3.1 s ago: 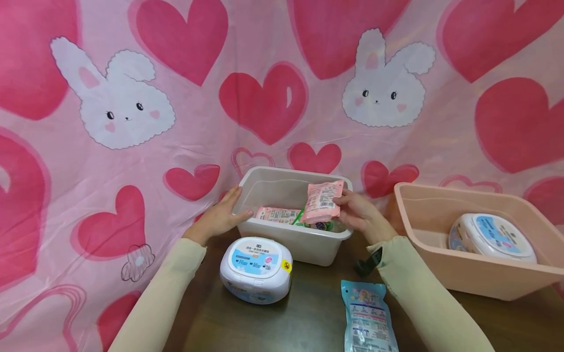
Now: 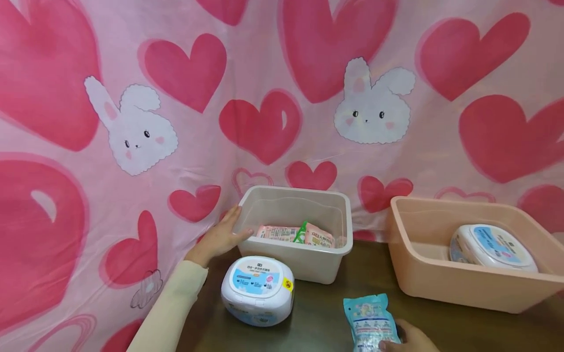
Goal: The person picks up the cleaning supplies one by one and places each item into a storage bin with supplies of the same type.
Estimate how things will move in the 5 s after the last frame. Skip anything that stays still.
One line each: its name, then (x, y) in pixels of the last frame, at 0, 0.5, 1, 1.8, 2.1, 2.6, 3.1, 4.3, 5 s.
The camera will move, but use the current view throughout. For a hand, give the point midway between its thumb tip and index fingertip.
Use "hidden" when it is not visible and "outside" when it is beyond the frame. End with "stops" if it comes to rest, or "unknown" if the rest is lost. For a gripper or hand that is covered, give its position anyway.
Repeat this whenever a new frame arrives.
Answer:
blue detergent pouch: hidden (375, 322) (386, 291) (380, 257) (374, 247) (347, 226) (328, 219) (314, 235) (314, 235)

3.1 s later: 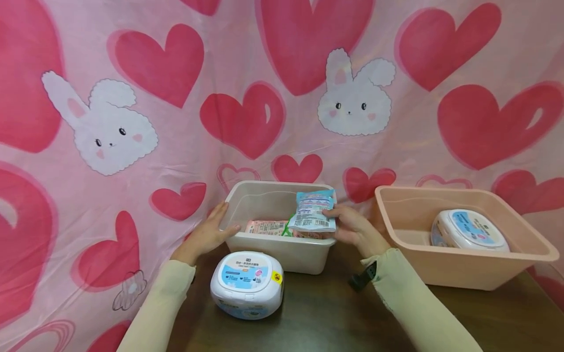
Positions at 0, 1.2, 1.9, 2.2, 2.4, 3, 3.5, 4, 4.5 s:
blue detergent pouch: (315, 212) (302, 228) stops
white tub with blue label: (247, 284) (247, 284) (247, 284) (247, 284) (247, 284) (254, 287) (279, 288) (328, 300) (391, 281)
left hand: (232, 216) (232, 215) (227, 219) (217, 242) (222, 261) (231, 284) (263, 288) (315, 301) (370, 277)
right hand: (321, 206) (307, 204) (329, 222) (374, 226) (418, 222) (521, 223) (527, 229) unknown

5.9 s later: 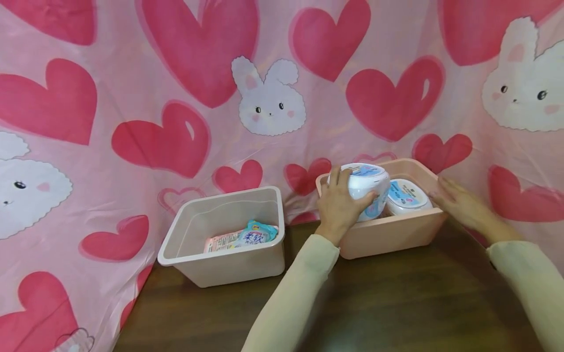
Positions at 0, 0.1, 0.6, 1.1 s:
white tub with blue label: (361, 191) (362, 194) (362, 205) (361, 203)
left hand: (366, 181) (366, 183) (371, 200) (382, 212)

